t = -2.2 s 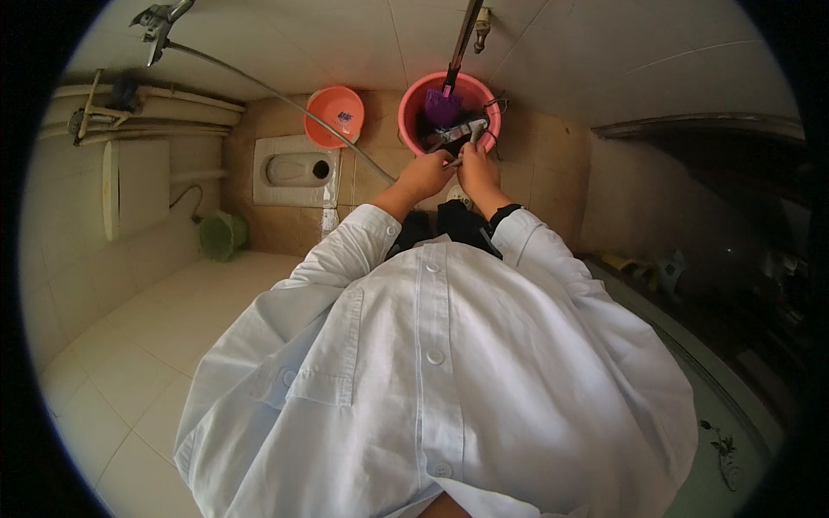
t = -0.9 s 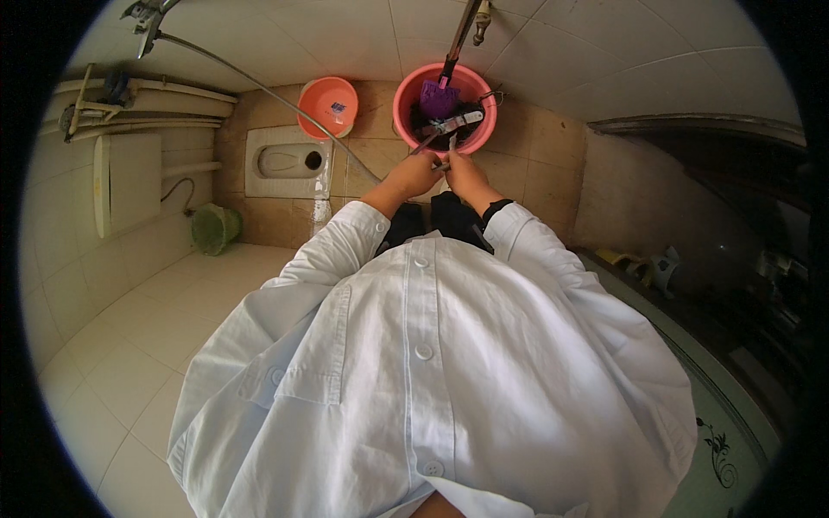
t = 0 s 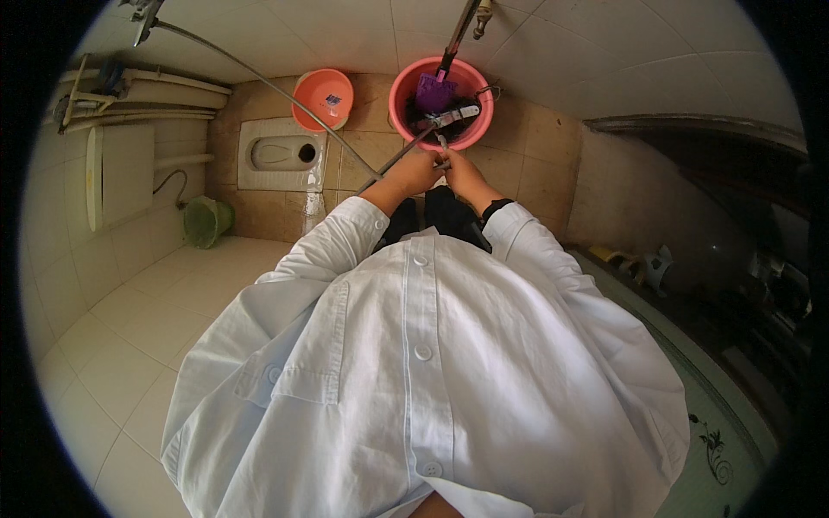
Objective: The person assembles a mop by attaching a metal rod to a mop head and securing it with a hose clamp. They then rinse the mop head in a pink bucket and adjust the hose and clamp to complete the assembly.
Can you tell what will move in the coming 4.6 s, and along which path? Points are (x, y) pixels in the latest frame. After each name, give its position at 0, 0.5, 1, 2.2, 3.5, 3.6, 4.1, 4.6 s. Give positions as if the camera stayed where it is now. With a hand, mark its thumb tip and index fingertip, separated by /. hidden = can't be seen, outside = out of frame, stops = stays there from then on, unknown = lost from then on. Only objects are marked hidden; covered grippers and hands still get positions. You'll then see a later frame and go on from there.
right hand: (446, 167)/(440, 151) (454, 165)/(451, 152) (451, 164)/(452, 154) (453, 154)/(458, 144) (452, 154)/(457, 145) (452, 154)/(456, 145) (450, 156)/(455, 148) (447, 160)/(450, 151)

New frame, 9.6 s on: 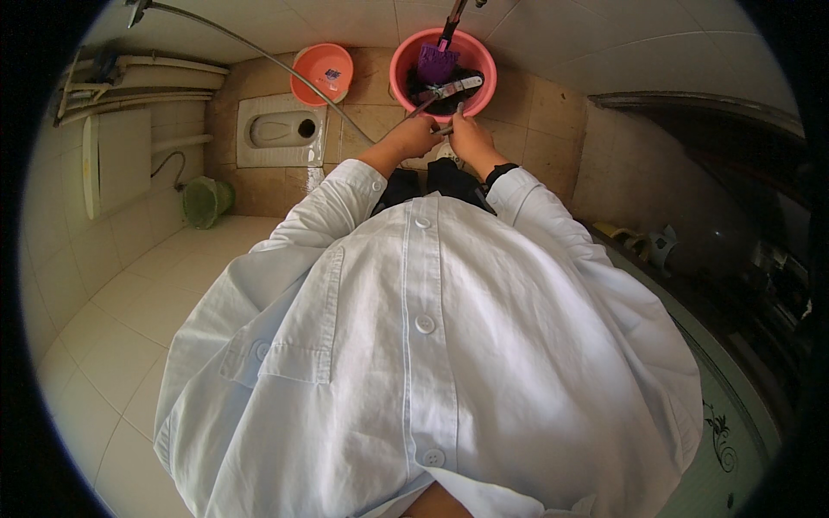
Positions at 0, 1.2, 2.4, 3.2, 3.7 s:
right hand: (453, 132)/(455, 123) (450, 136)/(446, 124) (455, 126)/(457, 116) (460, 126)/(463, 104) (460, 119)/(464, 111)

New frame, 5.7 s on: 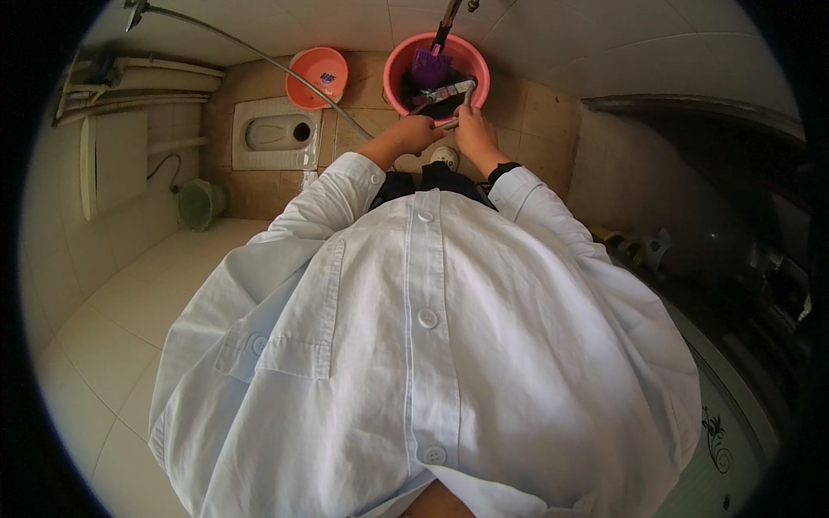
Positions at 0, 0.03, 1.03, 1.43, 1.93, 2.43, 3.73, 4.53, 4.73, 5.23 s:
flexible metal shower hose: (319, 93) (319, 93) (339, 78) (334, 85) (321, 94) (318, 97) (330, 92) (317, 98) stops
left hand: (445, 132)/(429, 140) (445, 131)/(429, 140) (447, 136)/(431, 143) (447, 134)/(429, 144) (446, 134)/(428, 145) (449, 131)/(432, 139) (445, 141)/(429, 148) (441, 139)/(426, 150) (434, 153)/(433, 147) (442, 131)/(428, 142)
right hand: (459, 124)/(458, 114) (460, 124)/(458, 114) (455, 129)/(451, 119) (455, 129)/(455, 118) (457, 127)/(458, 118) (460, 123)/(461, 113) (455, 135)/(446, 117) (449, 132)/(444, 126) (452, 134)/(448, 127) (454, 128)/(457, 122)

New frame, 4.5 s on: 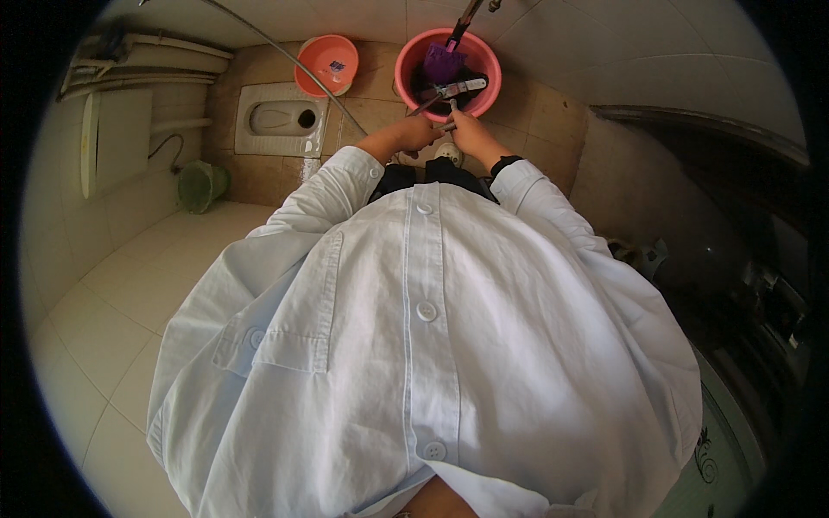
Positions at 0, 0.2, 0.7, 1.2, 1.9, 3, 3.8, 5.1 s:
right hand: (453, 126)/(448, 120) (456, 129)/(452, 121) (458, 123)/(462, 117) (461, 120)/(463, 110) (456, 133)/(452, 121) (470, 134)/(469, 123) (470, 131)/(467, 119) (455, 127)/(454, 112)

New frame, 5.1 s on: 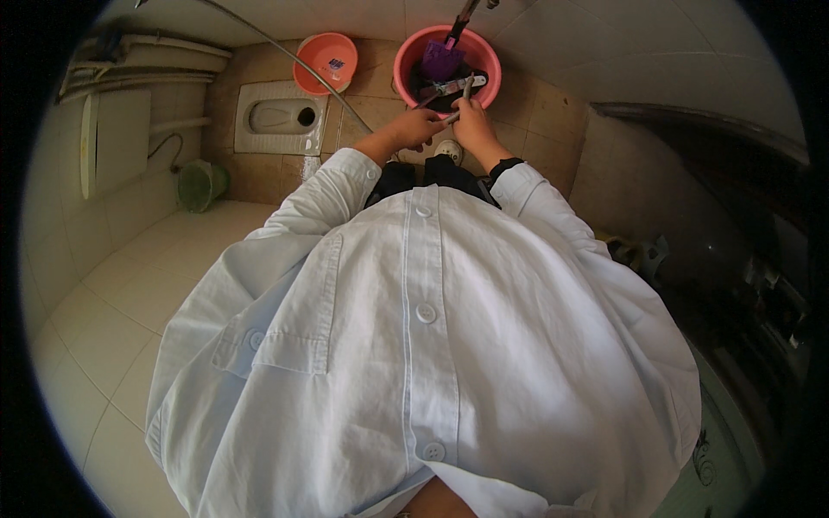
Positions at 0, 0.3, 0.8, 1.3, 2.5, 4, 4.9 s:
flexible metal shower hose: (324, 83) (330, 86) (312, 80) (292, 70) (187, 45) (195, 21) (101, 74)
left hand: (448, 124)/(440, 128) (443, 119)/(438, 117) (403, 92)/(393, 97) (386, 71)/(373, 86) (252, 24)/(263, 30) (220, 34)/(212, 32) unknown
right hand: (458, 118)/(456, 104) (445, 116)/(446, 98) (429, 93)/(431, 71) (417, 52)/(416, 42) unknown

